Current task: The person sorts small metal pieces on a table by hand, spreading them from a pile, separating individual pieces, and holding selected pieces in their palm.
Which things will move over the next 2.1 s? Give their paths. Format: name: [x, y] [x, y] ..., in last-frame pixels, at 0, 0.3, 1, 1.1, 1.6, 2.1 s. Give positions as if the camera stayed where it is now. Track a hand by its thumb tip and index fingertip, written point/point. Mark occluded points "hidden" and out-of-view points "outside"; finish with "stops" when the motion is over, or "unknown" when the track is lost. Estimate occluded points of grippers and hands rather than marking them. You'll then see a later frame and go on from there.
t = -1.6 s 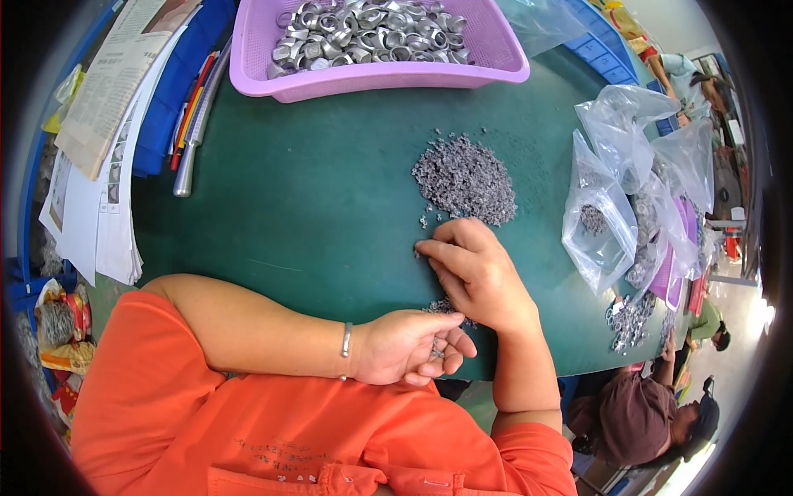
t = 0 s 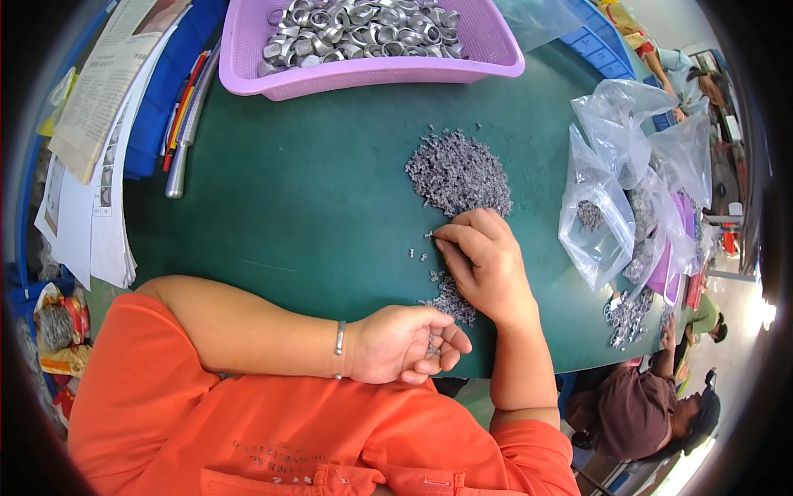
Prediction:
small grey metal piece: [429, 234] [429, 235] [429, 235] [429, 235] [427, 235] [431, 255]
right hand: [445, 243]/[446, 234] [470, 248]/[468, 239] [444, 274]/[443, 263] [451, 276]/[448, 265] [442, 245]/[440, 232] [462, 249]/[452, 234]

